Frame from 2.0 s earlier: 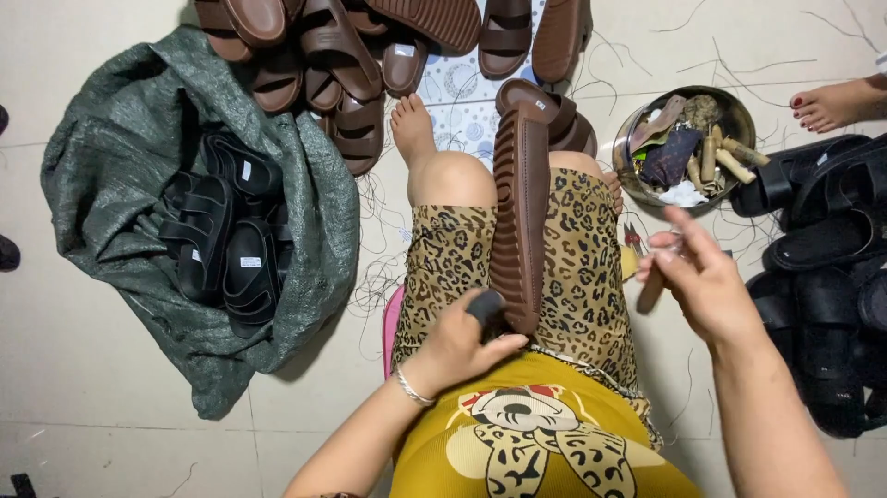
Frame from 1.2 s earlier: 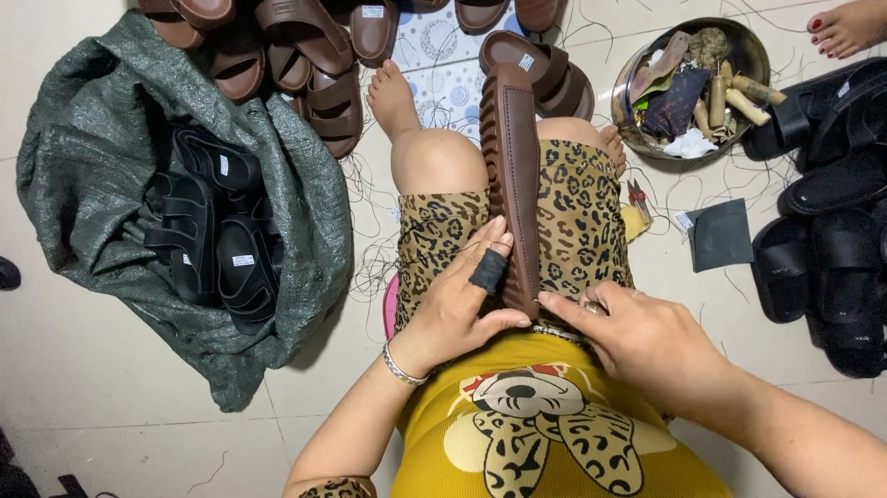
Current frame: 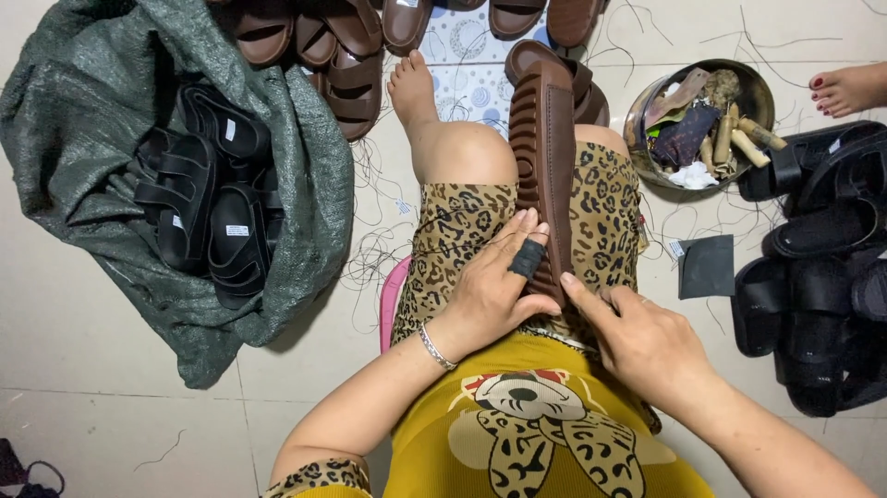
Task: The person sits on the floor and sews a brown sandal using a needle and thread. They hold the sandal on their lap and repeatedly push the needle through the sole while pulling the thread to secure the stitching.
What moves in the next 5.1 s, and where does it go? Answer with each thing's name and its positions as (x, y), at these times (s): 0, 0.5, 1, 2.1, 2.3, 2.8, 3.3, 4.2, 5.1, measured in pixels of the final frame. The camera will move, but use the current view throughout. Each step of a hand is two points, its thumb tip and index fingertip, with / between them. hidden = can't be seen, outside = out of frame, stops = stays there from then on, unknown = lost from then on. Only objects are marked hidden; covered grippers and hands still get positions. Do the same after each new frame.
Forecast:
brown sandal: (543, 185) (546, 192) (546, 192) (546, 192) (546, 192) (546, 192) (546, 192) (561, 179) (555, 162)
wooden-handled sewing awl: (603, 302) (591, 306) (602, 324) (634, 342) (685, 347) hidden hidden (606, 292) (591, 281)
left hand: (565, 309)/(550, 230) (560, 424)/(558, 393) (476, 323)/(474, 328) (423, 257)/(422, 229) (383, 259)/(379, 233) (369, 252)/(365, 239) (402, 218)/(371, 185) (556, 311)/(542, 217) (555, 306)/(538, 217)
right hand: (600, 318)/(568, 283) (554, 341)/(562, 276) outside/(884, 222) (616, 317)/(598, 332) (684, 316)/(652, 319) (767, 342)/(756, 340) (753, 300)/(749, 265) (608, 315)/(574, 287) (579, 287)/(563, 281)

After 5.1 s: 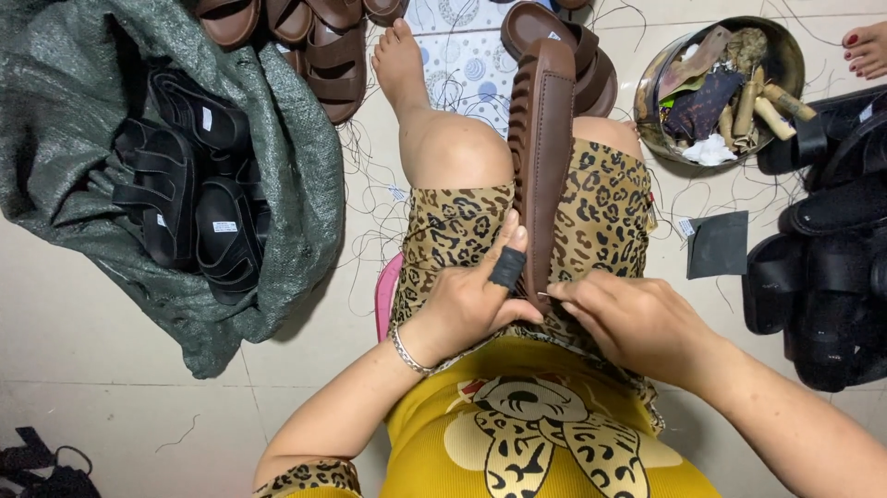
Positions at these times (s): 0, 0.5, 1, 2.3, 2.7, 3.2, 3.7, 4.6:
brown sandal: (542, 169) (542, 190) (538, 194) (538, 194) (538, 194) (538, 194) (538, 194) (541, 186)
wooden-handled sewing awl: (582, 302) (580, 299) (732, 337) hidden hidden (580, 341) (650, 298) (600, 302)
left hand: (545, 323)/(524, 232) (480, 333)/(489, 323) (466, 292)/(468, 291) (384, 250)/(385, 231) (479, 304)/(488, 292) (552, 390)/(556, 327) (502, 383)/(468, 400) (543, 328)/(521, 239)
right hand: (569, 305)/(553, 297) (569, 307)/(565, 277) (723, 358)/(691, 301) (748, 242)/(771, 245) (839, 216)/(824, 216) (568, 342)/(560, 325) (643, 266)/(639, 323) (600, 332)/(565, 295)

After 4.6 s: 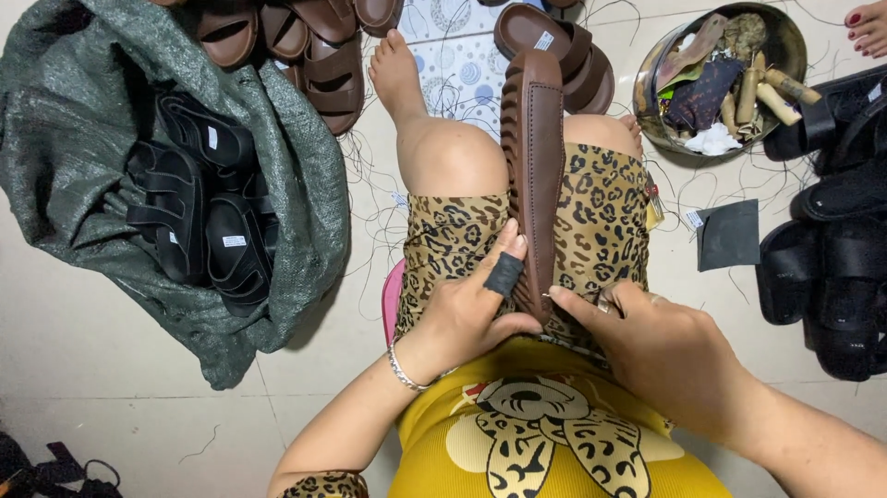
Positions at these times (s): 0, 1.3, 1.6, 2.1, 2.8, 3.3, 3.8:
wooden-handled sewing awl: (601, 302) (577, 296) (578, 295) (726, 325) (668, 309) (631, 299) (651, 269)
left hand: (545, 330)/(517, 241) (511, 329)/(504, 314) (471, 314)/(480, 312) (453, 282)/(460, 273) (384, 248)/(387, 240) (529, 354)/(516, 358) (515, 354)/(479, 378)
right hand: (603, 331)/(565, 295) (567, 303)/(560, 277) (569, 303)/(563, 275) (699, 328)/(668, 281) (638, 266)/(642, 261) (597, 296)/(598, 242) (641, 253)/(635, 303)

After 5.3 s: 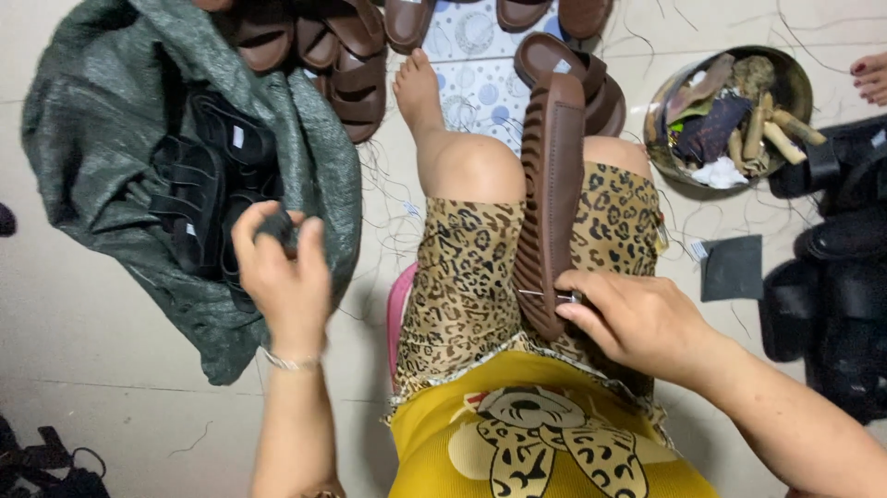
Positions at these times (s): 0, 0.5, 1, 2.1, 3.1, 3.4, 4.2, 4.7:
wooden-handled sewing awl: (574, 297) (571, 296) (702, 324) (626, 304) (602, 300) (605, 295) (575, 288) (571, 295)
left hand: (341, 228)/(325, 231) (491, 347)/(498, 345) (493, 283)/(492, 281) (528, 349)/(504, 360) (516, 312)/(499, 231) (541, 327)/(525, 229) (448, 282)/(430, 264) (517, 294)/(518, 288)
right hand: (566, 308)/(559, 279) (564, 312)/(566, 282) (678, 337)/(653, 292) (598, 307)/(589, 260) (600, 325)/(568, 291) (620, 323)/(567, 293) (564, 300)/(560, 274) (566, 301)/(560, 273)

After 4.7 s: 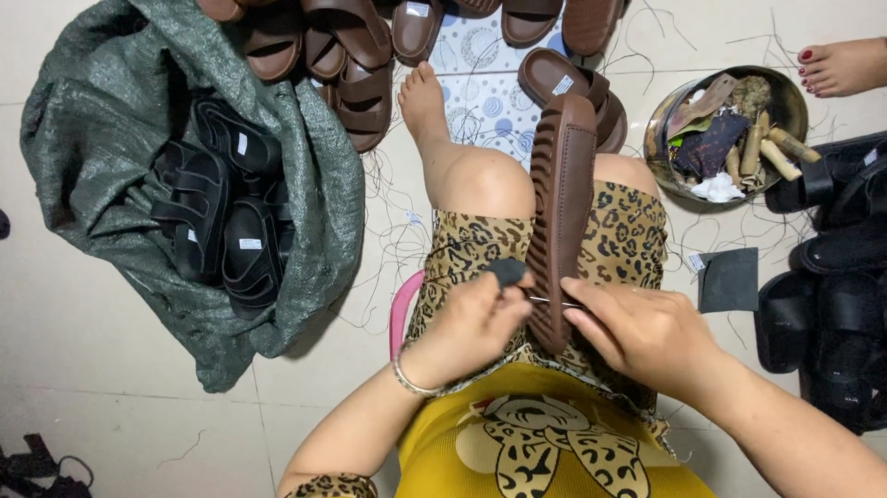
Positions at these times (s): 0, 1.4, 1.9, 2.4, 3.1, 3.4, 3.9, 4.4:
wooden-handled sewing awl: (582, 308) hidden (613, 334) (661, 301) (616, 301) (592, 295) (581, 300) hidden
left hand: (528, 305)/(528, 300) (361, 242)/(355, 259) (549, 391)/(559, 369) (516, 369)/(495, 380) (549, 337)/(540, 235) (563, 328)/(538, 237) (501, 313)/(510, 309) (473, 263)/(462, 232)
right hand: (577, 314)/(570, 286) (777, 235)/(753, 231) (594, 340)/(578, 306) (654, 256)/(654, 290) (614, 328)/(577, 295) (596, 317)/(578, 292) (576, 307)/(569, 278) (693, 316)/(687, 305)

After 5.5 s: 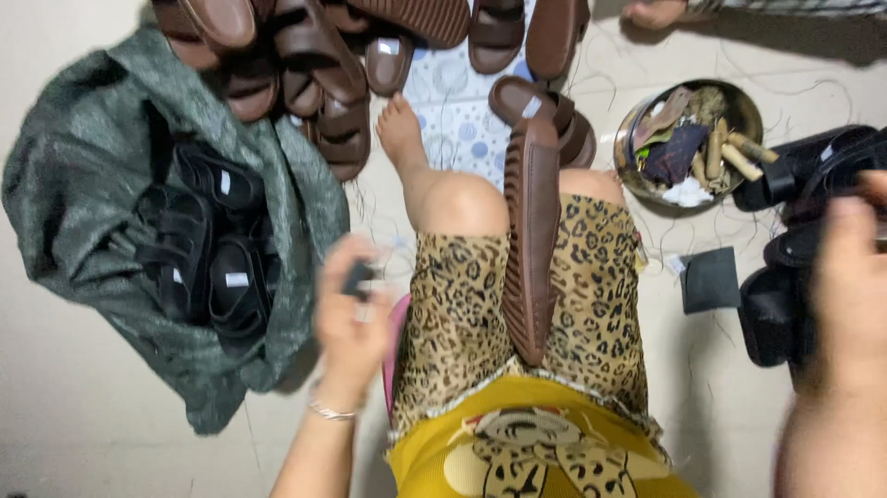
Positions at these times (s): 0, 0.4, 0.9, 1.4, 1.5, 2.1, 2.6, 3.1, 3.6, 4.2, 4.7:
brown sandal: (532, 241) (532, 236) (533, 231) (537, 299) (535, 337) (529, 324) (529, 321) (530, 309) (527, 313) (530, 323) (530, 323)
wooden-handled sewing awl: hidden (601, 336) (689, 265) (572, 352) (571, 400) (608, 387) (589, 381) (548, 374) (544, 376) (662, 425) (631, 417)
left hand: (397, 285)/(387, 254) (527, 341)/(516, 290) (461, 358)/(478, 338) (479, 369)/(480, 319) (492, 399)/(468, 379) (392, 338)/(396, 296) (528, 415)/(513, 310) (527, 405)/(510, 304) (507, 391)/(516, 392) (473, 353)/(473, 350) outside
right hand: (799, 210)/(806, 188) (578, 342)/(570, 328) (652, 256)/(642, 255) (525, 366)/(537, 295) (532, 393)/(541, 325) (612, 396)/(584, 354) (605, 420)/(562, 378) (558, 381)/(560, 387) (551, 386)/(546, 369) (621, 433)/(634, 455) (585, 415)/(575, 410)

